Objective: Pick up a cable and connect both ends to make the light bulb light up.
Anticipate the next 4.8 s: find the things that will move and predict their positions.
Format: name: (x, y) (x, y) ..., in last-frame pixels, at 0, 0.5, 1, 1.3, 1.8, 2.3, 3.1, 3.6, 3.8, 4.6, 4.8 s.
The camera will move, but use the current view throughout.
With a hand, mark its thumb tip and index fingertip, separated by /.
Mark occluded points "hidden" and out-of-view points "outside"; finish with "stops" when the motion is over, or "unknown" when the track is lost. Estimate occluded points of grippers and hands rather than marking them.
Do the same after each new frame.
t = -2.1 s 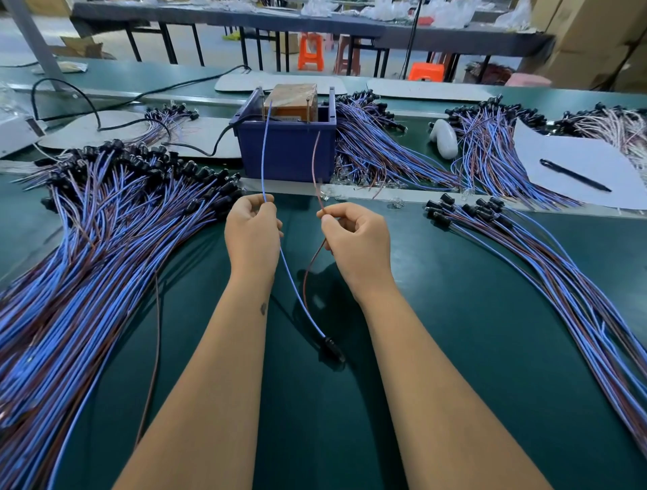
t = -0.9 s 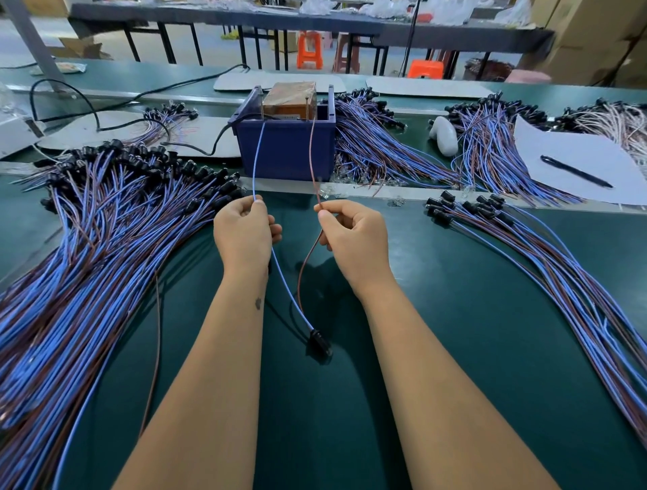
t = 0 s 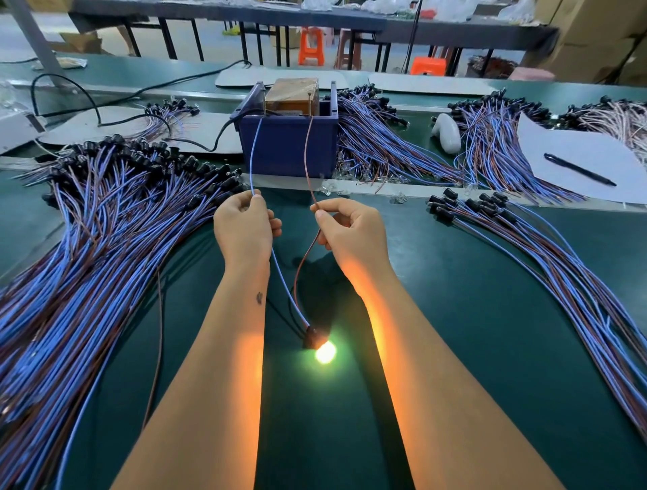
blue and brown bulb cable: (273, 250) (274, 248) (296, 237) (305, 203) (368, 270) (571, 271) hidden hidden hidden hidden hidden
blue and brown bulb cable: hidden hidden hidden hidden hidden hidden hidden (170, 252) (212, 222) (302, 176) (308, 177)
left hand: (253, 195)/(261, 191) (263, 194)/(271, 192) (299, 194)/(308, 200) (276, 188)/(279, 194) (339, 253)/(357, 241) (337, 241)/(360, 236) (258, 228)/(242, 215) (242, 202)/(244, 188) (320, 186)/(329, 168) (313, 195)/(341, 215) (304, 190)/(326, 196)
right hand: (320, 211)/(310, 208) (319, 211)/(310, 209) (312, 217)/(300, 214) (303, 212)/(296, 193) (384, 208)/(371, 205) (486, 212)/(486, 224) (314, 234)/(318, 219) (311, 236)/(316, 223) (339, 199)/(323, 201) (369, 203)/(358, 197) (343, 218)/(333, 215)

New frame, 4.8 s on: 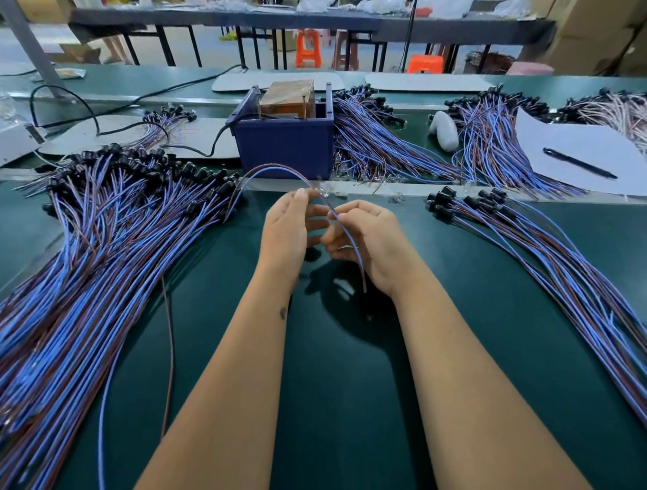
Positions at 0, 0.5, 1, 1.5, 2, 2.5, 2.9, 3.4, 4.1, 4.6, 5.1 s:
blue and brown bulb cable: (303, 180) (326, 223) (341, 239) (310, 258) (292, 265) (288, 259) (285, 252) (282, 250) (276, 246) (302, 234) (302, 211)
left hand: (300, 193)/(322, 198) (331, 215)/(338, 225) (341, 228)/(348, 236) (306, 209)/(321, 199) (283, 199)/(300, 189) (274, 205)/(287, 191) (271, 198)/(285, 185) (266, 196)/(278, 184) (258, 197)/(272, 185) (294, 190)/(311, 189) (283, 186)/(289, 194)
right hand: (340, 220)/(330, 217) (336, 221)/(324, 213) (338, 212)/(329, 212) (354, 200)/(345, 197) (351, 208)/(337, 191) (350, 203)/(338, 185) (349, 203)/(337, 187) (348, 205)/(337, 188) (350, 204)/(339, 187) (335, 204)/(325, 192) (294, 233)/(289, 193)

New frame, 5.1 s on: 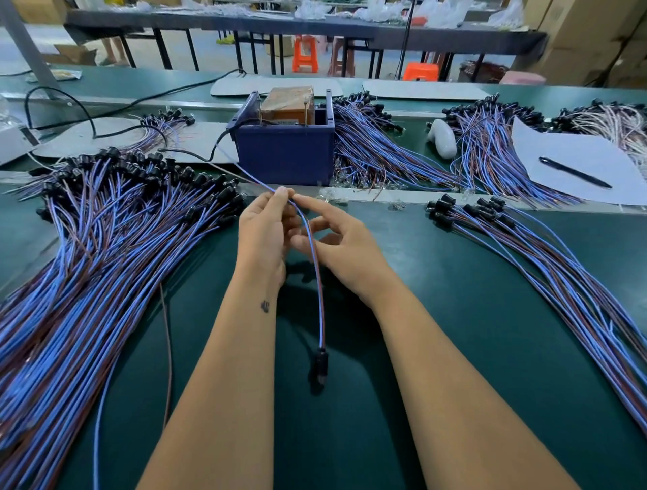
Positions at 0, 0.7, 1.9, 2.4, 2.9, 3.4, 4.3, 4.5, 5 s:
blue and brown bulb cable: (303, 218) (379, 274) hidden hidden hidden hidden hidden hidden hidden
blue and brown bulb cable: hidden hidden hidden hidden (160, 288) (181, 272) (296, 197) (300, 206) (318, 233)
left hand: (284, 192)/(291, 200) (343, 262)/(376, 256) (296, 231)/(316, 224) (258, 227)/(241, 207) (238, 234)/(236, 219) (254, 194)/(259, 192) (294, 206)/(312, 217) (294, 200)/(301, 197) (304, 213)/(323, 211)
right hand: (295, 240)/(291, 200) (381, 206)/(370, 218) (313, 238)/(297, 222) (315, 238)/(297, 235) (313, 237)/(295, 237) (317, 221)/(301, 224) (333, 211)/(330, 200) (313, 223)/(310, 212) (317, 224)/(311, 226)

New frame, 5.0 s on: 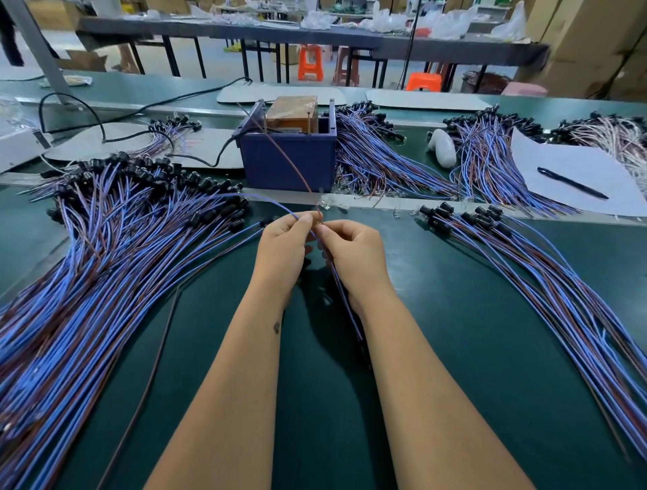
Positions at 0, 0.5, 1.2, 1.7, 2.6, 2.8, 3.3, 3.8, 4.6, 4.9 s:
blue and brown bulb cable: (318, 237) (306, 273) (281, 269) (278, 265) (275, 273) (274, 273) (276, 275) (279, 275) (294, 251) (297, 251)
left hand: (305, 218)/(324, 216) (282, 233)/(287, 202) (250, 216)/(266, 208) (245, 213)/(255, 203) (237, 209)/(246, 198) (235, 207)/(243, 196) (243, 207)/(251, 197) (259, 208)/(266, 199) (284, 206)/(294, 201) (302, 205)/(312, 212)
right hand: (318, 229)/(311, 231) (335, 225)/(329, 220) (338, 224)/(331, 219) (344, 226)/(336, 219) (337, 231)/(328, 223) (336, 231)/(327, 223) (334, 231)/(325, 225) (332, 233)/(320, 228) (326, 224)/(318, 216) (314, 225)/(300, 223)

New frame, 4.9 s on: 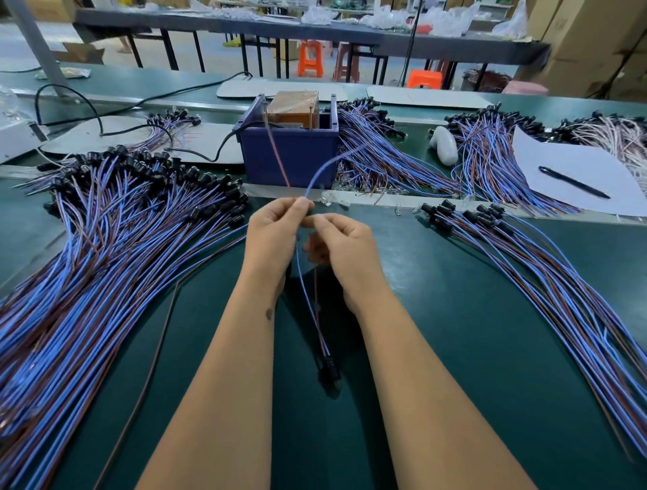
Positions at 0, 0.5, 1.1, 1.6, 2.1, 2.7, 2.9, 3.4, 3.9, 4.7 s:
blue and brown bulb cable: (298, 248) (322, 210) (480, 304) (541, 307) hidden hidden hidden hidden hidden hidden
blue and brown bulb cable: (178, 282) (178, 282) (178, 282) (178, 282) (181, 289) (201, 277) (197, 279) (218, 258) (349, 219) (348, 236)
left hand: (303, 201)/(314, 209) (314, 209)/(310, 216) (351, 258)/(379, 254) (349, 254)/(379, 254) (265, 244)/(257, 219) (274, 235)/(275, 217) (274, 229)/(277, 222) (282, 195)/(292, 190) (373, 244)/(369, 288) (302, 220)/(326, 214)
right hand: (316, 222)/(302, 219) (358, 195)/(342, 190) (441, 228)/(433, 241) (434, 231)/(439, 215) (328, 241)/(327, 236) (327, 238)/(317, 241) (328, 237)/(316, 241) (335, 211)/(311, 230) (355, 210)/(346, 214) (338, 223)/(335, 211)

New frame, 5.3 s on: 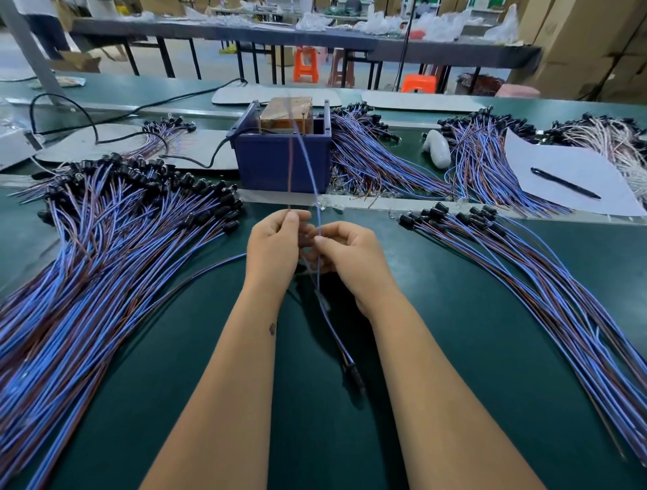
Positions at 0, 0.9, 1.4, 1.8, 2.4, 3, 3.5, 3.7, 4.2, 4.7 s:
blue and brown bulb cable: (318, 253) (331, 253) (331, 251) (329, 251) (329, 252) (326, 263) (308, 228) (287, 208) (294, 204) (387, 276)
left hand: (289, 216)/(310, 218) (256, 227)/(268, 211) (253, 226)/(259, 204) (247, 224)/(252, 203) (250, 224)/(256, 203) (308, 215)/(322, 215) (295, 203)/(292, 205) (270, 198)/(264, 202) (261, 200)/(258, 206) (375, 289)/(393, 277)
right hand: (316, 241)/(310, 239) (332, 224)/(325, 228) (334, 223)/(328, 228) (333, 223)/(326, 226) (332, 223)/(325, 227) (322, 223)/(315, 217) (315, 237)/(302, 204) (286, 250)/(286, 201) (332, 201)/(317, 188) (413, 214)/(397, 222)

